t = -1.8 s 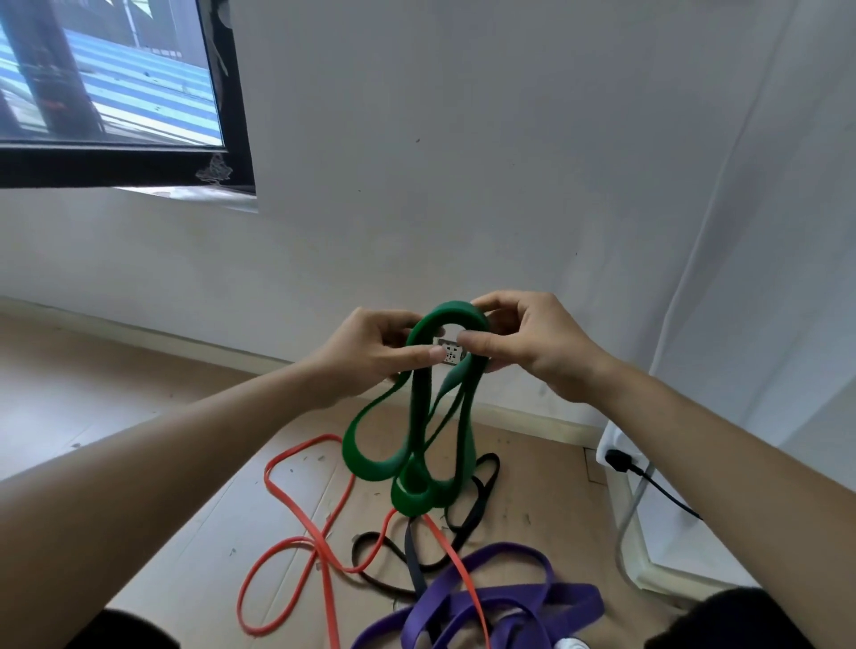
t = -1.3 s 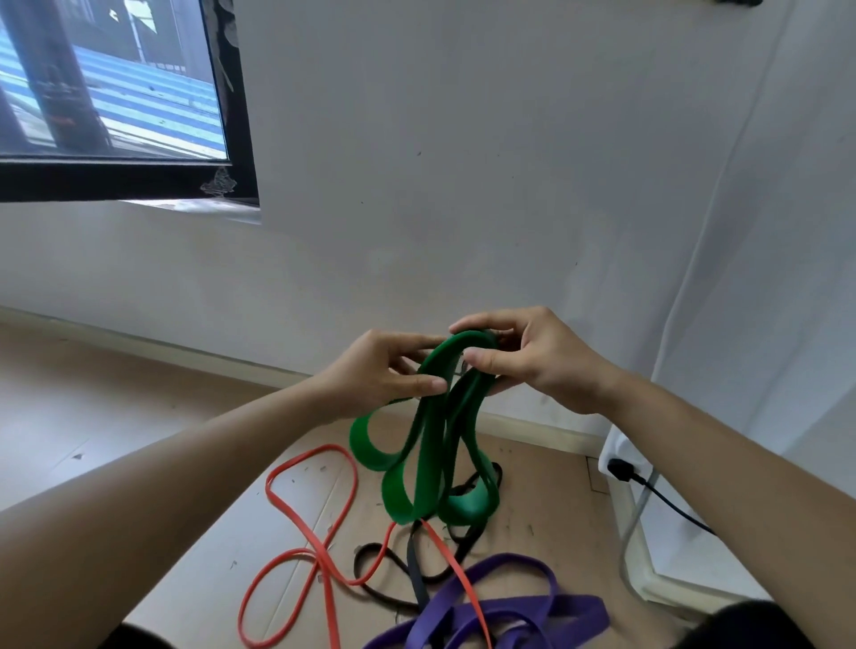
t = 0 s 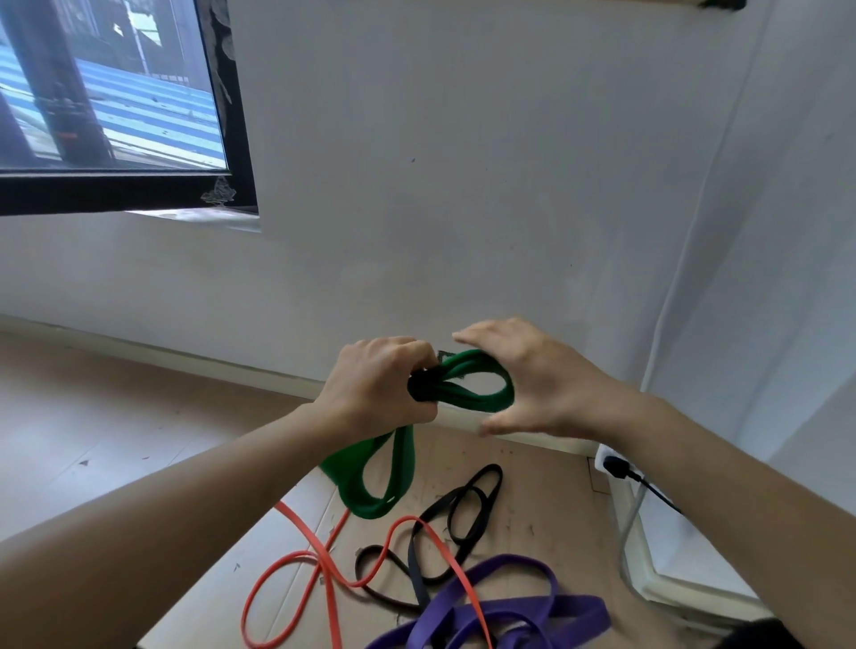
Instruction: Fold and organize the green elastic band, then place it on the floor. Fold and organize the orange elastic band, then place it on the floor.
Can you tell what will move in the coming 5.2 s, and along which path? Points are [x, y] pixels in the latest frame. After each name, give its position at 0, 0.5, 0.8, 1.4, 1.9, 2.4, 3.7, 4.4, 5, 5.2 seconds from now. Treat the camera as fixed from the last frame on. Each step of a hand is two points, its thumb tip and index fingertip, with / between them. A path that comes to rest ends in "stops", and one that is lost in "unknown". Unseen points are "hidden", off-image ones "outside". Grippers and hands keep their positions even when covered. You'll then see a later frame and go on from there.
green elastic band: [404, 428] [417, 435] [418, 441] [429, 450] [440, 433] [434, 432] [426, 437] stops
orange elastic band: [328, 559] [328, 559] [328, 559] [328, 559] [328, 559] [328, 559] [333, 567] [283, 508] [304, 505] [327, 492]
left hand: [434, 396]/[434, 371] [442, 459]/[436, 391] [412, 470]/[423, 416] [408, 452]/[413, 440] [421, 435]/[427, 413] [411, 456]/[414, 415] [348, 524]/[361, 515] [310, 328]/[311, 323] [346, 296]/[366, 330] [365, 299]/[363, 338]
right hand: [473, 428]/[455, 338] [494, 422]/[486, 393] [502, 441]/[491, 414] [451, 458]/[449, 446] [452, 446]/[459, 424] [450, 463]/[461, 427] [480, 580]/[474, 580] [478, 351]/[474, 330] [411, 368]/[402, 346] [377, 353]/[376, 318]

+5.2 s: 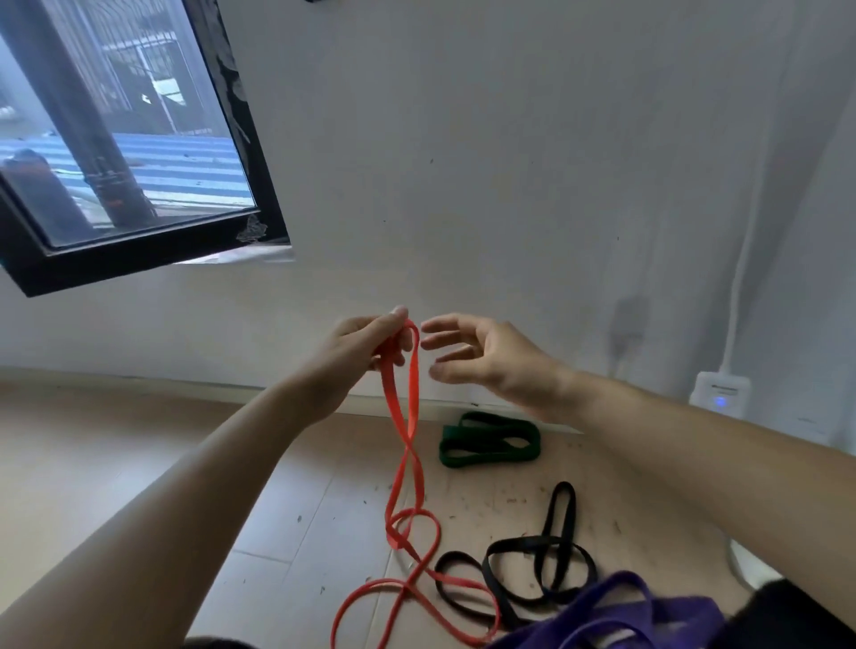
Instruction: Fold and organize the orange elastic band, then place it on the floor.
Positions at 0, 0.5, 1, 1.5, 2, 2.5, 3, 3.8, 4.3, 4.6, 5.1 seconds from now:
orange elastic band: [399, 515] [408, 507] [410, 498] [458, 506] [442, 512] [410, 527] [422, 529] [459, 488] [435, 497] [432, 505] [453, 515]
left hand: [406, 313]/[410, 354] [419, 335]/[420, 332] [429, 320]/[425, 311] [493, 371]/[500, 358] [504, 378]/[511, 399] [457, 380]/[466, 396] [486, 406]/[486, 422] [477, 378]/[485, 394] [451, 388]/[444, 407] [477, 396]/[481, 391] [501, 397]/[496, 416]
right hand: [428, 368]/[420, 330] [419, 365]/[409, 353] [434, 335]/[424, 313] [490, 327]/[500, 318] [550, 291]/[558, 283] [538, 386]/[545, 360] [482, 433]/[472, 391] [558, 338]/[556, 355] [566, 354]/[540, 360] [553, 355]/[552, 380] [549, 357]/[538, 364]

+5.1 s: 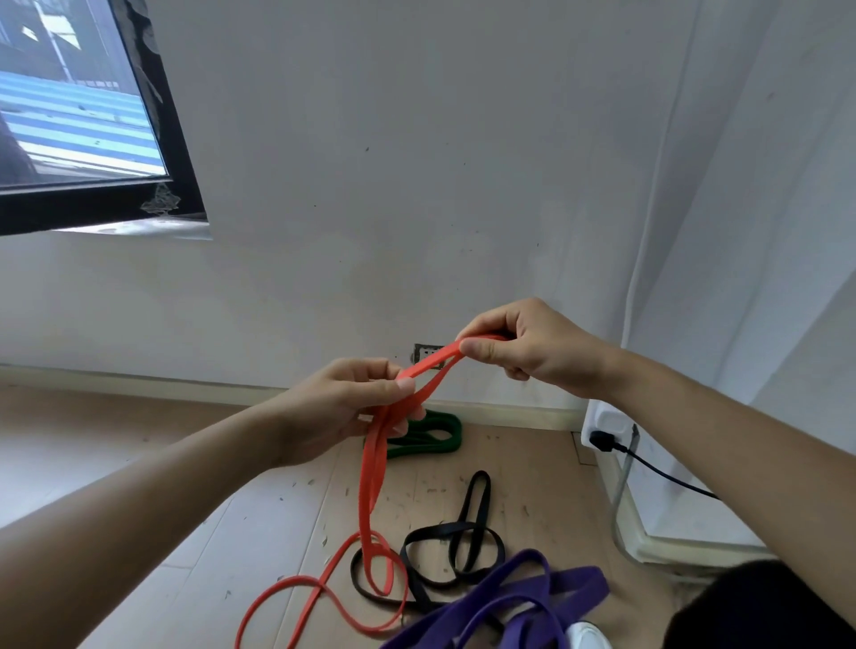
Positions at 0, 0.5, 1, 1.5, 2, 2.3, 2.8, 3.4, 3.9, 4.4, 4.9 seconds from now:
orange elastic band: [368, 502] [371, 493] [364, 487] [355, 483] [362, 491] [379, 460] [410, 409] [390, 388] [326, 379] [332, 422] [367, 390]
left hand: [417, 384]/[413, 402] [416, 382]/[418, 382] [392, 360]/[388, 395] [399, 349]/[403, 373] [407, 348]/[410, 383] [395, 347]/[417, 380] [421, 315]/[457, 330] [431, 308]/[435, 319] [360, 295]/[365, 302] [391, 324]/[396, 326] [390, 348]/[399, 346]
right hand: [465, 347]/[455, 353] [473, 348]/[463, 351] [491, 328]/[480, 327] [462, 406]/[441, 375] [419, 356]/[413, 366] [473, 266]/[459, 277] [524, 230]/[506, 248] [531, 255]/[521, 267] [471, 324]/[464, 327] [386, 354]/[379, 350] [421, 259]/[414, 267]

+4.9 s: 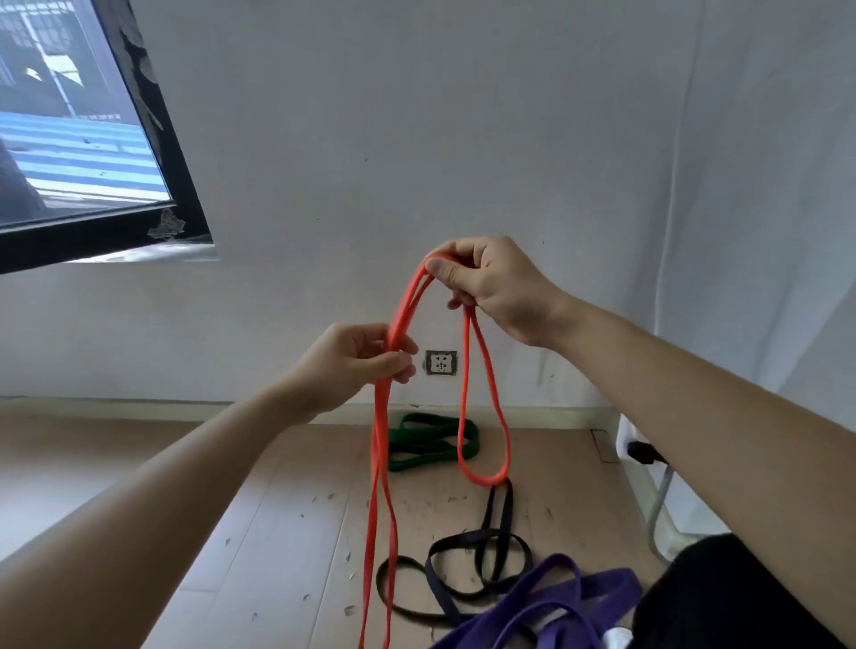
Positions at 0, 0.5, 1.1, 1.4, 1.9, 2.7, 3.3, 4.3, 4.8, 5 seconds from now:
orange elastic band: [383, 401] [380, 367] [366, 350] [381, 361] [412, 320] [433, 301] [418, 291] [419, 312] [423, 346] [413, 341]
left hand: [403, 358]/[412, 355] [399, 319]/[409, 321] [385, 310]/[398, 304] [413, 326]/[421, 316] [414, 338]/[413, 326] [426, 335]/[416, 319] [386, 293]/[383, 285] [399, 305]/[408, 318] [433, 328]/[419, 320] [426, 320]/[418, 323]
right hand: [429, 265]/[422, 274] [489, 253]/[481, 264] [486, 331]/[481, 336] [444, 375]/[435, 363] [436, 290]/[429, 298] [480, 274]/[468, 280] [473, 308]/[463, 316] [480, 353]/[470, 356] [442, 356]/[428, 353] [428, 320]/[420, 331]

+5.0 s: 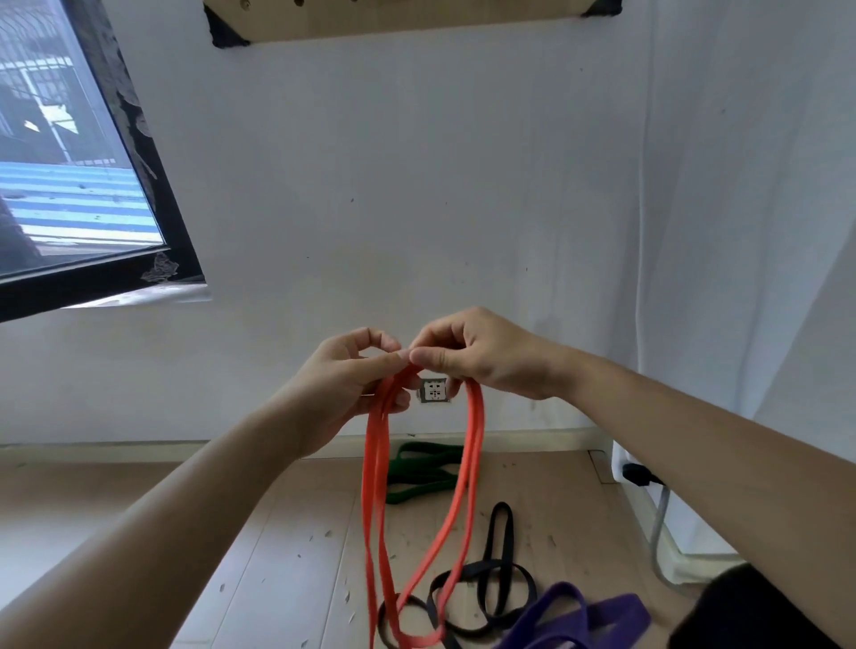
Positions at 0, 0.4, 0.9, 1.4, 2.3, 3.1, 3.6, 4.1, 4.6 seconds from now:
orange elastic band: [399, 377] [435, 321] [431, 355] [419, 370] [434, 369] [432, 362] [436, 321] [524, 293] [557, 317]
left hand: [410, 357]/[403, 359] [407, 348]/[439, 361] [406, 341]/[414, 361] [408, 355]/[410, 380] [424, 372]/[448, 392] [432, 370]/[431, 384] [391, 399]/[400, 410] [392, 446]/[408, 458] [351, 481]/[358, 472]
right hand: [413, 357]/[406, 367] [469, 270]/[461, 293] [465, 395]/[454, 401] [419, 383]/[417, 388] [441, 348]/[436, 359] [428, 367]/[436, 380] [455, 309]/[452, 323] [555, 269]/[546, 285] [596, 293]/[586, 306]

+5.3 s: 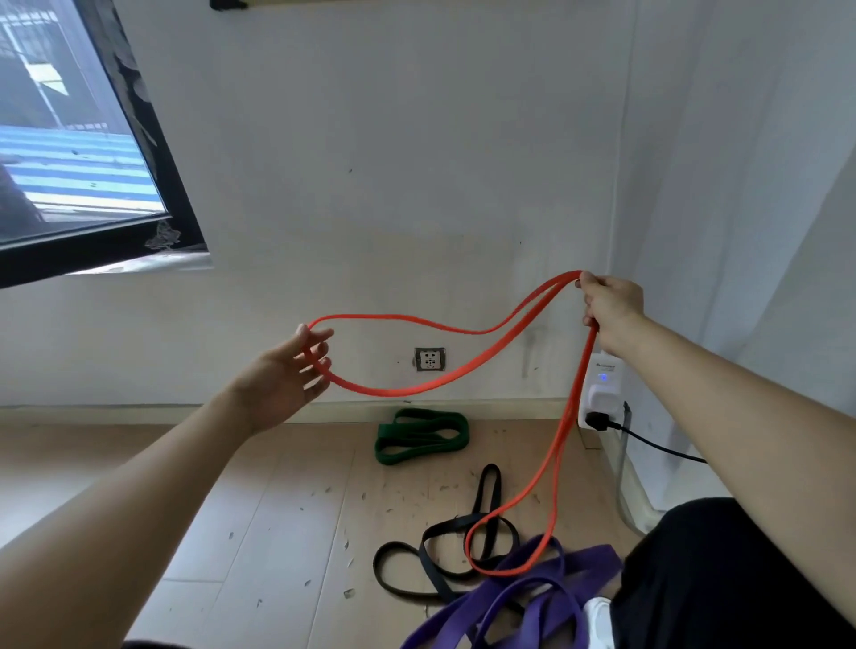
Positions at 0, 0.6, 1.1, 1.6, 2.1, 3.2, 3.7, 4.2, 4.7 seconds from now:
orange elastic band: [548, 290] [515, 276] [445, 415] [413, 320] [397, 264] [403, 381] [418, 343] [369, 310] [392, 378]
left hand: [311, 330]/[334, 339] [319, 422]/[326, 414] [402, 352]/[410, 331] [388, 319]/[393, 314] [352, 332]/[361, 329] [429, 338]/[421, 312] [438, 357]/[438, 356] [360, 328]/[363, 325] [404, 341]/[407, 339]
right hand: [584, 275]/[575, 286] [537, 266]/[530, 278] [421, 318]/[419, 328] [442, 362]/[438, 355] [416, 279]/[407, 279] [392, 259]/[379, 238] [426, 176]/[420, 154] [505, 290]/[503, 273] [412, 367]/[400, 352]

